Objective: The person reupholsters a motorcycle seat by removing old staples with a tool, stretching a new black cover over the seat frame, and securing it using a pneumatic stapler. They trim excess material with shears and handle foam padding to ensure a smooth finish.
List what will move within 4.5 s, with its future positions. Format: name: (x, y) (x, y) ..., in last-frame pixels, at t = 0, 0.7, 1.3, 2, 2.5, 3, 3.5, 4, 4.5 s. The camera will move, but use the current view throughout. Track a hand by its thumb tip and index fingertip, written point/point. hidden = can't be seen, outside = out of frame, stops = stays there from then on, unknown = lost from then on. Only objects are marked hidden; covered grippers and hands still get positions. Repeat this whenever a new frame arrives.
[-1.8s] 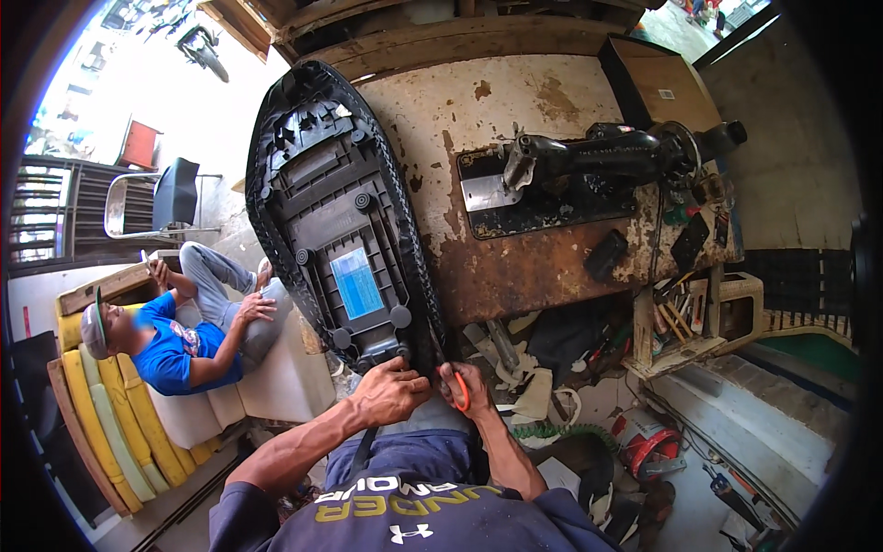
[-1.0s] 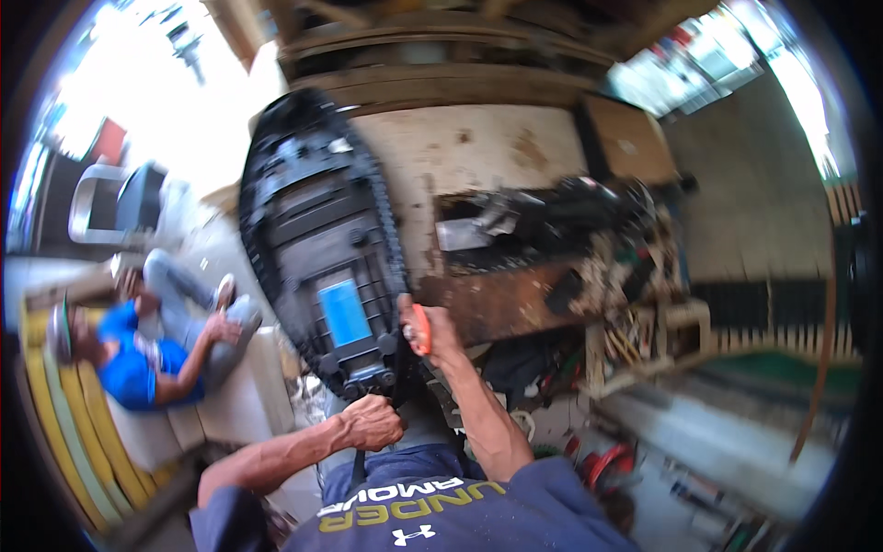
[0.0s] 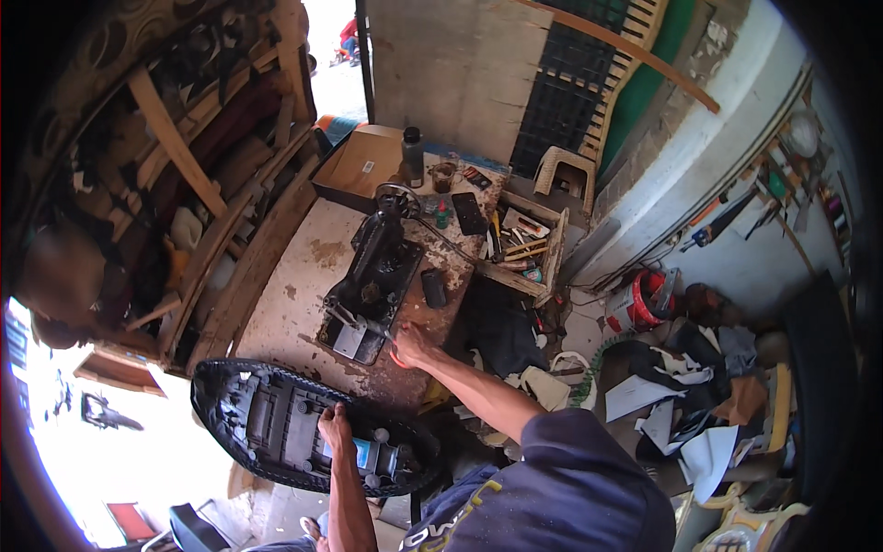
orange-handled scissors: (392, 348) (395, 310) (395, 310) (395, 310) (395, 310) (395, 310) (395, 310) (395, 310) hidden
left hand: (337, 404)/(341, 412) (316, 410)/(323, 414) (300, 381)/(305, 381) (316, 376)/(326, 371) (316, 382)/(320, 381) (317, 402)/(322, 403) (398, 410)/(393, 409) (476, 464)/(470, 464) outside
right hand: (393, 349)/(400, 344) (500, 452)/(502, 454) (472, 487)/(470, 488) (465, 536)/(464, 533) (484, 520)/(483, 523) (518, 411)/(519, 417) (483, 379)/(495, 389) (474, 464)/(472, 453) outside

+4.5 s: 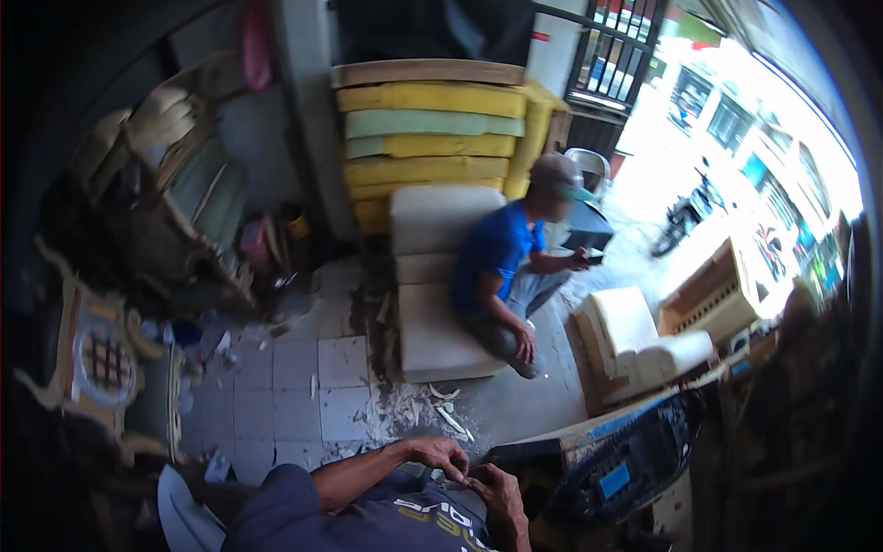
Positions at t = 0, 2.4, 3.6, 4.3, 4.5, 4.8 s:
large orange-handled shears: hidden hidden (222, 371) (243, 360) (255, 366) (265, 373)
left hand: (461, 484)/(463, 483) (251, 373)/(257, 378) (238, 370)/(236, 368) (223, 353)/(226, 350) (232, 360)/(233, 356) (245, 382)/(251, 378)
right hand: (468, 482)/(475, 476) (354, 308)/(357, 312) (273, 383)/(284, 384) (259, 375)/(261, 370) (266, 391)/(271, 385) (265, 382)/(264, 390)

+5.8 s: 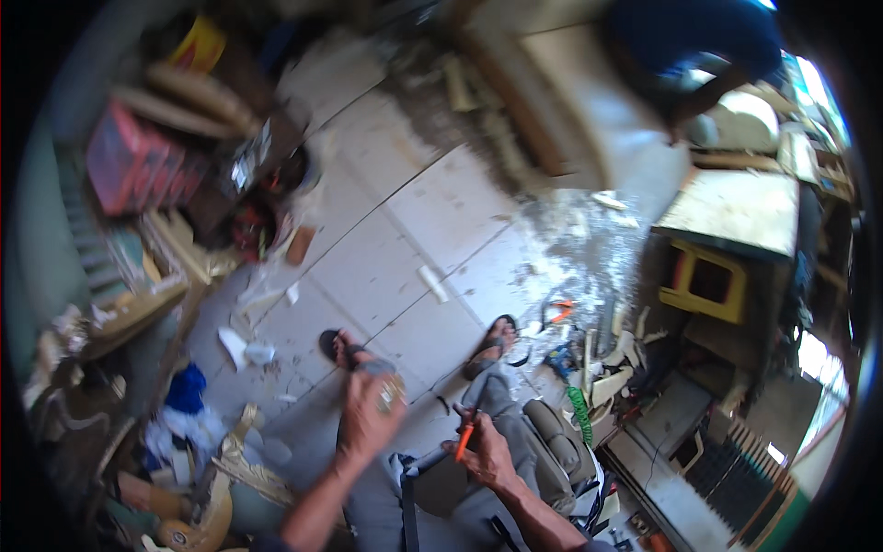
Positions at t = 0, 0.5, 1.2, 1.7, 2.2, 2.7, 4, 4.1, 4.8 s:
large orange-handled shears: (468, 429) (816, 450) hidden (826, 398) (822, 405) (825, 396) (780, 317) (783, 318) (783, 341)
small yellowish plastic packet: (386, 395) (810, 456) (839, 382) (827, 376) (820, 390) (825, 379) (831, 319) (830, 321) (824, 361)
left hand: (400, 397)/(386, 370) (783, 455)/(798, 426) (829, 362)/(825, 357) (820, 367)/(815, 361) (819, 372)/(813, 371) (822, 371)/(818, 365) (828, 316)/(824, 311) (830, 316)/(826, 311) (819, 361)/(816, 354)
right hand: (449, 449)/(466, 422) (777, 447)/(780, 426) (829, 376)/(825, 371) (815, 369)/(813, 370) (814, 384)/(813, 382) (816, 374)/(816, 374) (764, 318)/(764, 317) (771, 313)/(770, 311) (719, 400)/(725, 397)

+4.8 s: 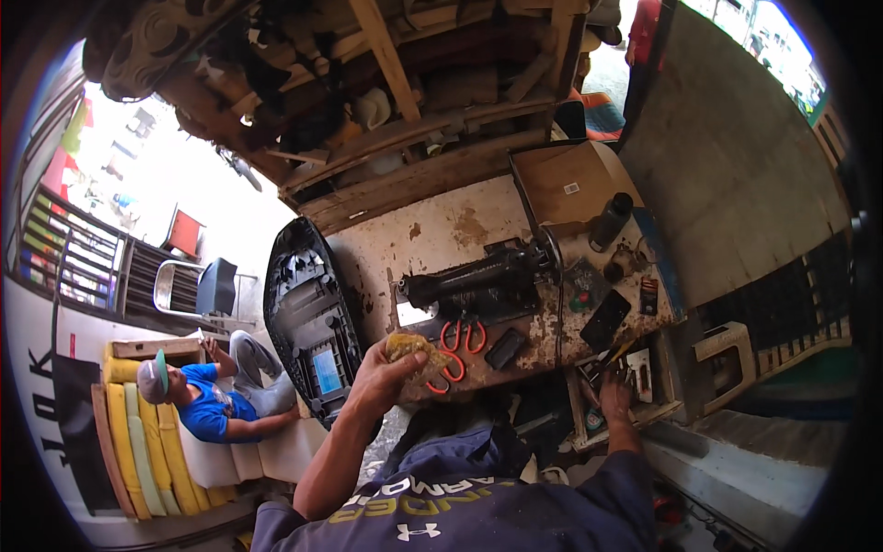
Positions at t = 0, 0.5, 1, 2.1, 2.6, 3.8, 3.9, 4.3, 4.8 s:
small yellowish plastic packet: (411, 351) (401, 336) (414, 336) (399, 351) (403, 350) (410, 362) (410, 362) (415, 360) (407, 356)
pliers with long yellowish handles: (617, 401) (623, 406) (510, 340) (459, 354) (459, 350) (451, 357) (455, 350) (463, 343) (442, 337)
left hand: (423, 357)/(424, 344) (417, 352)/(417, 336) (419, 354)/(424, 336) (399, 370)/(404, 348) (405, 369)/(408, 350) (420, 381)/(424, 369) (421, 381)/(426, 368) (427, 381)/(432, 366) (412, 380)/(421, 357)
right hand: (604, 385)/(613, 365) (628, 385)/(647, 371) (524, 342)/(484, 313) (485, 358)/(475, 336) (483, 351)/(476, 330) (475, 349)/(466, 335) (478, 342)/(463, 327) (483, 336)/(476, 324) (462, 338)/(454, 324)

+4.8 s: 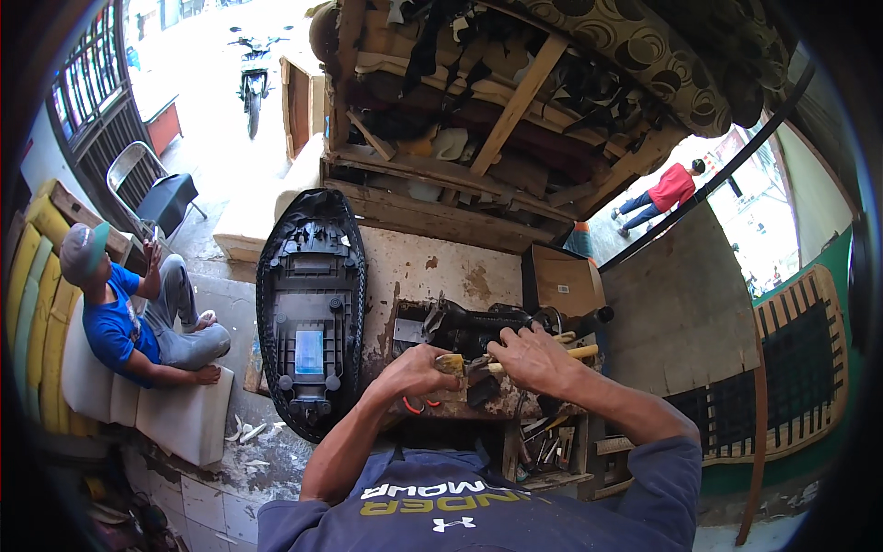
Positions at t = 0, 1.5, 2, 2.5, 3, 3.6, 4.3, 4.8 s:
small yellowish plastic packet: (450, 366) (389, 346) (419, 332) (418, 324) (407, 293) (429, 155) hidden hidden
pliers with long yellowish handles: (531, 355) (469, 326) (494, 307) (490, 305) (461, 333) hidden hidden (551, 443)
left hand: (454, 388)/(457, 371) (387, 366)/(393, 354) (429, 347)/(433, 342) (427, 336)/(430, 336) (407, 268)/(415, 280) (428, 160)/(426, 150) (410, 170)/(399, 159) (408, 216)/(407, 233)
right hand: (509, 365)/(505, 352) (446, 331)/(446, 316) (483, 322)/(453, 297) (481, 319)/(446, 294) (474, 355)/(469, 348) (591, 427)/(603, 442) (555, 465)/(561, 469) (499, 426)/(497, 426)

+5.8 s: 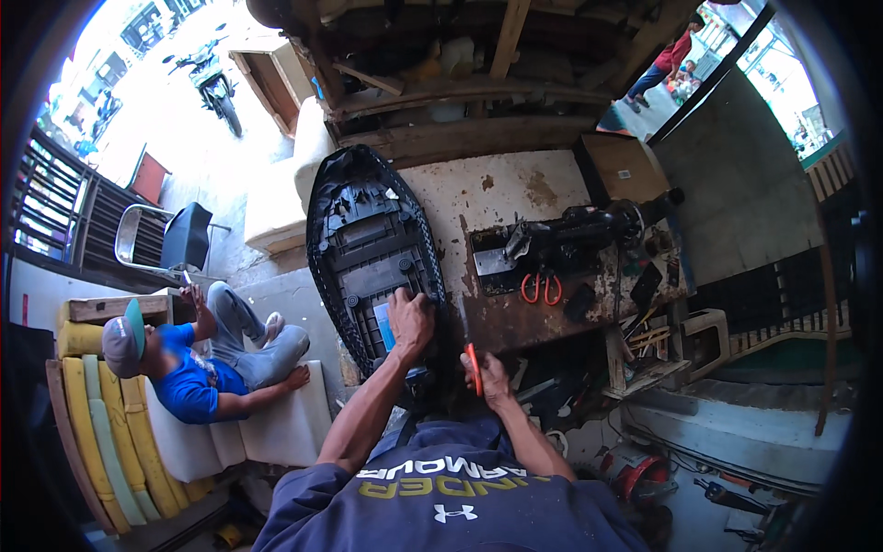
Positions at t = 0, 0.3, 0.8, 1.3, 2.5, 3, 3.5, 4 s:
black motorcycle seat: (375, 269) (379, 267) (375, 261) (374, 258) (364, 255) (356, 256) (361, 270) (361, 270)
large orange-handled shears: (472, 356) (452, 353) (450, 321) (446, 311) (439, 283) (430, 264) (436, 241) (477, 332)
black vinyl strip: hidden hidden (424, 314) (427, 310) (413, 291) (406, 280) (400, 381) (370, 383)
left hand: (434, 309)/(424, 302) (432, 311)/(428, 309) (430, 320)/(424, 318) (427, 330)/(426, 326) (406, 319)/(406, 323) (403, 326)/(401, 329) (392, 389)/(390, 392) (353, 392)/(356, 396)
right hand: (463, 357)/(466, 358) (451, 347)/(445, 360) (449, 311)/(444, 328) (447, 296)/(445, 318) (437, 277)/(439, 286) (428, 249)/(432, 270) (433, 230)/(439, 244) (471, 331)/(472, 337)

